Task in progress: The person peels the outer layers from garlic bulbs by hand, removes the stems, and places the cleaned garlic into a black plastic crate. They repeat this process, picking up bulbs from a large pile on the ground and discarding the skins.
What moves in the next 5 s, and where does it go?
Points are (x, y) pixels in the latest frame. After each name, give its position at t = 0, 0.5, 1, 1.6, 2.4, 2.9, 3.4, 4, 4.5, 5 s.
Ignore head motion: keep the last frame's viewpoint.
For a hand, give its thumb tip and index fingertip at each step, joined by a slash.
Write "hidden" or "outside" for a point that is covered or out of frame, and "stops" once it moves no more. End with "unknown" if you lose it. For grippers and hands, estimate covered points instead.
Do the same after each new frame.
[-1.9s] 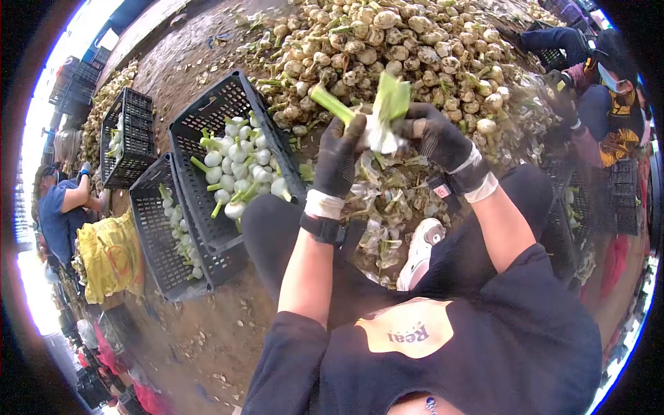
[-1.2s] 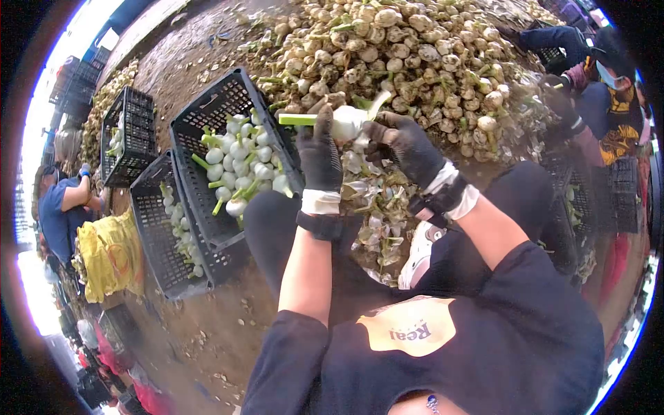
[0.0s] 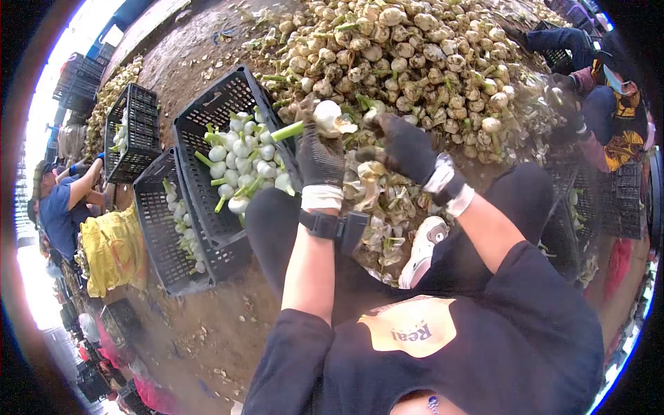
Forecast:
garlic bulb with green stem: (327, 117) (283, 116) (229, 186) stops
garlic bulb with green stem: hidden hidden hidden (378, 113) (373, 118) (358, 116) (370, 130) (323, 114) (346, 120) (355, 125)
left hand: (327, 131)/(299, 105) (254, 126)/(276, 104) (272, 113)/(282, 100) (369, 130)/(343, 96) (316, 113)/(364, 110) (368, 121)/(336, 98) (361, 134)/(349, 96) (278, 123)/(300, 108) (349, 137)/(321, 105) (322, 116)/(340, 107)
right hand: (358, 149)/(368, 116) (373, 137)/(367, 126) (412, 80)/(408, 74) (386, 93)/(373, 81) (397, 112)/(381, 98) (376, 144)/(362, 139) (397, 127)/(385, 116) (378, 171)/(375, 151) (363, 129)/(361, 118) (364, 117)/(368, 112)

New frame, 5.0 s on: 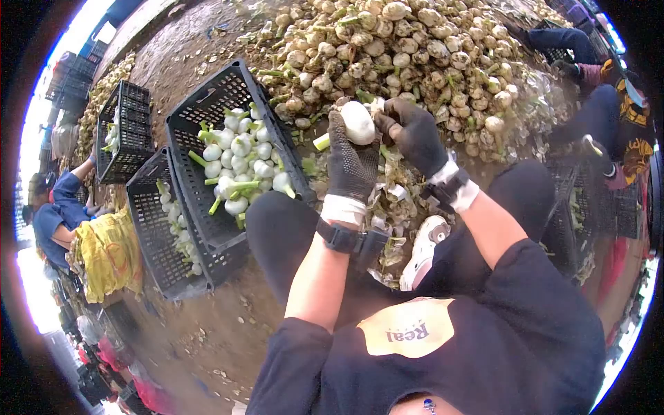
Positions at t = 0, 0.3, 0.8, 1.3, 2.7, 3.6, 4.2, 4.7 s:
garlic bulb with green stem: (356, 122) (225, 142) (220, 164) stops
garlic bulb with green stem: hidden hidden hidden (358, 113) (371, 127) (376, 131) (370, 129) (372, 127)
left hand: (327, 116)/(346, 106) (228, 133)/(255, 97) (310, 105)/(307, 96) (362, 122)/(339, 102) (387, 136)/(358, 110) (380, 127)/(373, 117) (373, 130)/(362, 113) (372, 127)/(361, 111)
right hand: (372, 118)/(376, 112) (394, 163)/(385, 155) (379, 108)/(386, 103) (367, 107)/(362, 108) (392, 127)/(391, 114) (398, 127)/(396, 116) (396, 125)/(388, 114) (388, 126)/(388, 111)

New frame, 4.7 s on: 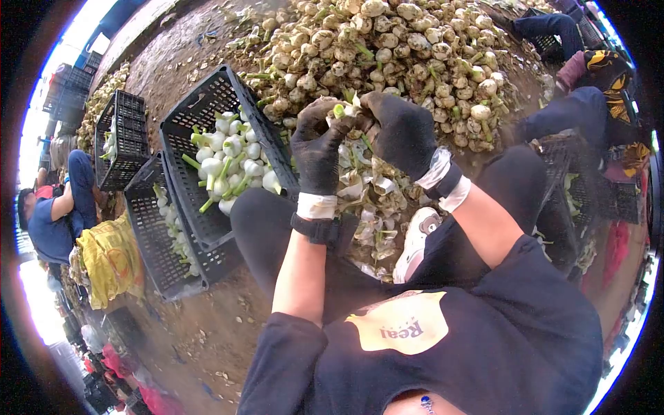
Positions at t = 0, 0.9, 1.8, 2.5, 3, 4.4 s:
garlic bulb with green stem: (343, 116) (294, 113) hidden hidden hidden hidden
garlic bulb with green stem: hidden hidden (311, 109) (330, 106) (322, 120) (346, 126)
left hand: (342, 116)/(331, 102) (261, 121)/(262, 106) (304, 115)/(287, 97) (321, 112)/(305, 86) (291, 105)/(322, 99) (342, 134)/(339, 102)
right hand: (359, 115)/(359, 101) (354, 147)/(346, 136) (322, 99)/(325, 99) (353, 102)/(337, 92) (333, 117)/(328, 108) (359, 116)/(361, 105)

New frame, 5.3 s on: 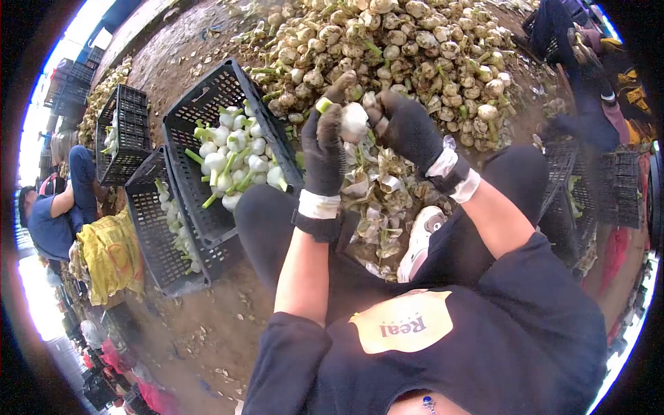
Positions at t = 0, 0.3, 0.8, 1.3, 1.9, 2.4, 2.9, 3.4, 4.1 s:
garlic bulb with green stem: (352, 121) (348, 118) (342, 122) (350, 126) (362, 132) (357, 130) (160, 168) hidden hidden
left hand: (334, 112)/(333, 93) (322, 110)/(332, 100) (333, 119)/(323, 101) (345, 124)/(335, 97) (347, 113)/(341, 88) (343, 110)/(351, 93) (148, 183)/(161, 144) (183, 137)/(190, 116) (320, 110)/(292, 83)
right hand: (363, 116)/(367, 107) (366, 109)/(374, 98) (365, 120)/(369, 108) (365, 123)/(372, 119) (371, 133)/(376, 124) (385, 93)/(380, 90) (373, 144)/(366, 126) (361, 183)/(365, 172) (332, 71)/(329, 81)

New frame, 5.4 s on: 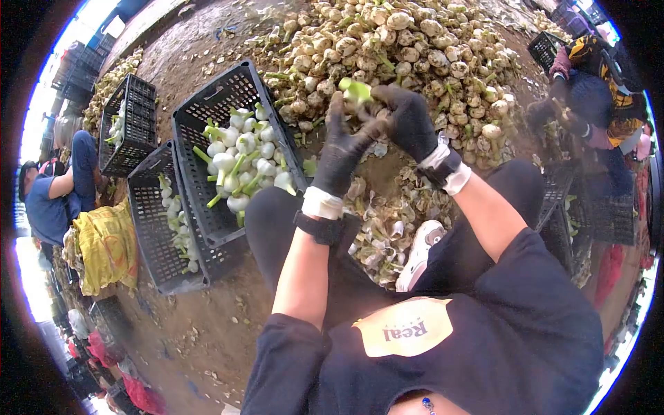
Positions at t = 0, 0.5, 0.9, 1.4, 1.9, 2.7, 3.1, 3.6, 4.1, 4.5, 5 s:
garlic bulb with green stem: (358, 104) (348, 126) (341, 130) (287, 126) (231, 218) stops
garlic bulb with green stem: hidden hidden hidden hidden hidden (342, 110) (372, 117) (382, 131) (387, 159) (408, 173) (411, 171)
left hand: (367, 123)/(337, 93) (327, 103)/(341, 99) (330, 118)/(325, 98) (276, 118)/(265, 106) (272, 106)/(290, 92) (350, 108)/(340, 92) (378, 136)/(359, 103) (391, 149)/(349, 107) (361, 147)/(371, 129) (382, 150)/(405, 150) (406, 170)/(403, 140)
right hand: (364, 106)/(365, 94) (384, 122)/(375, 122) (406, 141)/(396, 137) (362, 152)/(359, 144) (407, 129)/(408, 123) (389, 109)/(379, 75) (395, 106)/(379, 105) (406, 127)/(390, 119) (412, 167)/(405, 143) (418, 175)/(420, 161) (431, 161)/(421, 151)

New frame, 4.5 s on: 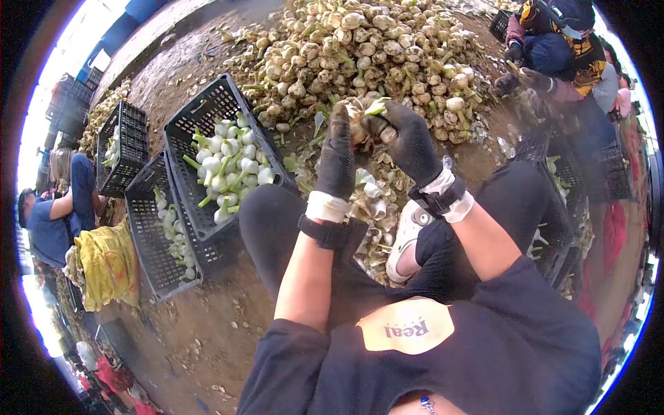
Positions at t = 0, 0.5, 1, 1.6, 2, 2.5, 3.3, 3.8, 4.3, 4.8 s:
garlic bulb with green stem: (356, 124) (358, 122) (355, 109) (341, 104) (334, 113) (326, 96) (319, 100) (268, 99) hidden hidden
left hand: (327, 107)/(353, 110) (348, 117)/(347, 100) (346, 109)/(356, 97) (331, 100)/(339, 97) (330, 105)/(330, 103) (336, 109)/(309, 88) (323, 105)/(316, 87) (242, 101)/(258, 83) (280, 103)/(283, 89) (300, 93)/(295, 84)
right hand: (362, 122)/(364, 112) (373, 110)/(365, 105) (383, 94)/(369, 90) (358, 99)/(355, 80) (345, 98)/(348, 98) (342, 87)/(346, 78) (351, 86)/(354, 81) (329, 121)/(330, 118) (372, 111)/(375, 103) (390, 115)/(386, 105)

